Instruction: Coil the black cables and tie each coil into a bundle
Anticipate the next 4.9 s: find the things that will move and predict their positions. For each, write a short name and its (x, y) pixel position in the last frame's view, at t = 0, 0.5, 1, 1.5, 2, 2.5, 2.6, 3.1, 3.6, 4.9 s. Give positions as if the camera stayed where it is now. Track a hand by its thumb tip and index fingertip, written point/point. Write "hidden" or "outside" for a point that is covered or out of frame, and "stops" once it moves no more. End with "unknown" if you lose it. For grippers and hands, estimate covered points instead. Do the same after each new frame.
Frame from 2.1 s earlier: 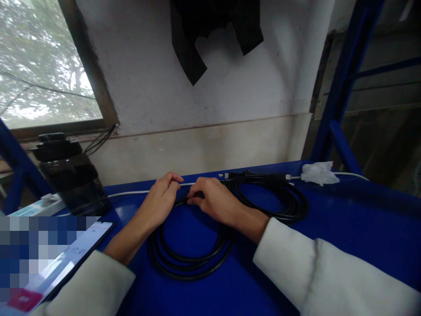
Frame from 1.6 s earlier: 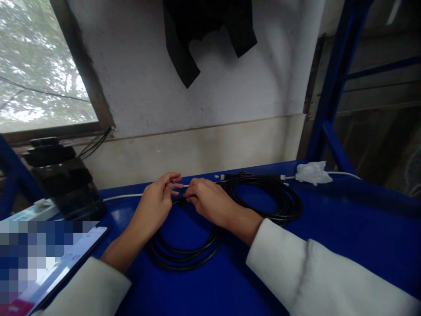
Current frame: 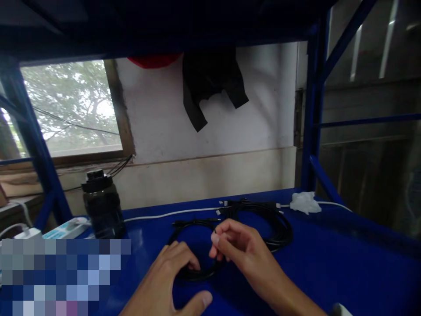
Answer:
small black cable coil: (196, 249) (194, 253) (190, 254) (189, 250) (189, 250) (188, 254) stops
thin black twist tie: (214, 233) (207, 260) (210, 249) (206, 253) (207, 256) hidden hidden hidden hidden (206, 260)
left hand: (202, 296)/(201, 272) (188, 283)/(201, 277) (210, 274)/(217, 266) (204, 265)/(207, 237) (208, 263)/(209, 251) (207, 258)/(204, 259) (207, 258)/(204, 268) (200, 253)/(199, 267) (199, 255)/(199, 265) (206, 260)/(213, 261)
right hand: (210, 234)/(212, 242) (202, 264)/(205, 274) (210, 249)/(211, 261) (208, 254)/(201, 254) (206, 260)/(195, 253) (204, 266)/(193, 249) (203, 268)/(196, 245) (202, 269)/(203, 238) (202, 272)/(208, 238) (205, 272)/(206, 244)

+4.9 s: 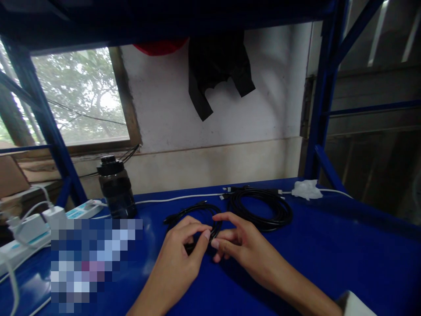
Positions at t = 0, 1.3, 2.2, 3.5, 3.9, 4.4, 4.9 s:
thin black twist tie: (211, 233) (212, 237) (212, 240) stops
left hand: (212, 232)/(218, 235) (211, 233)/(210, 243) (210, 236)/(211, 243) (211, 240)/(214, 241) (211, 242)/(215, 243) (210, 242)/(209, 243) (210, 242)/(211, 244)
right hand: (211, 242)/(211, 222) (213, 243)/(211, 237) (212, 243)/(211, 240) (214, 246)/(215, 249) stops

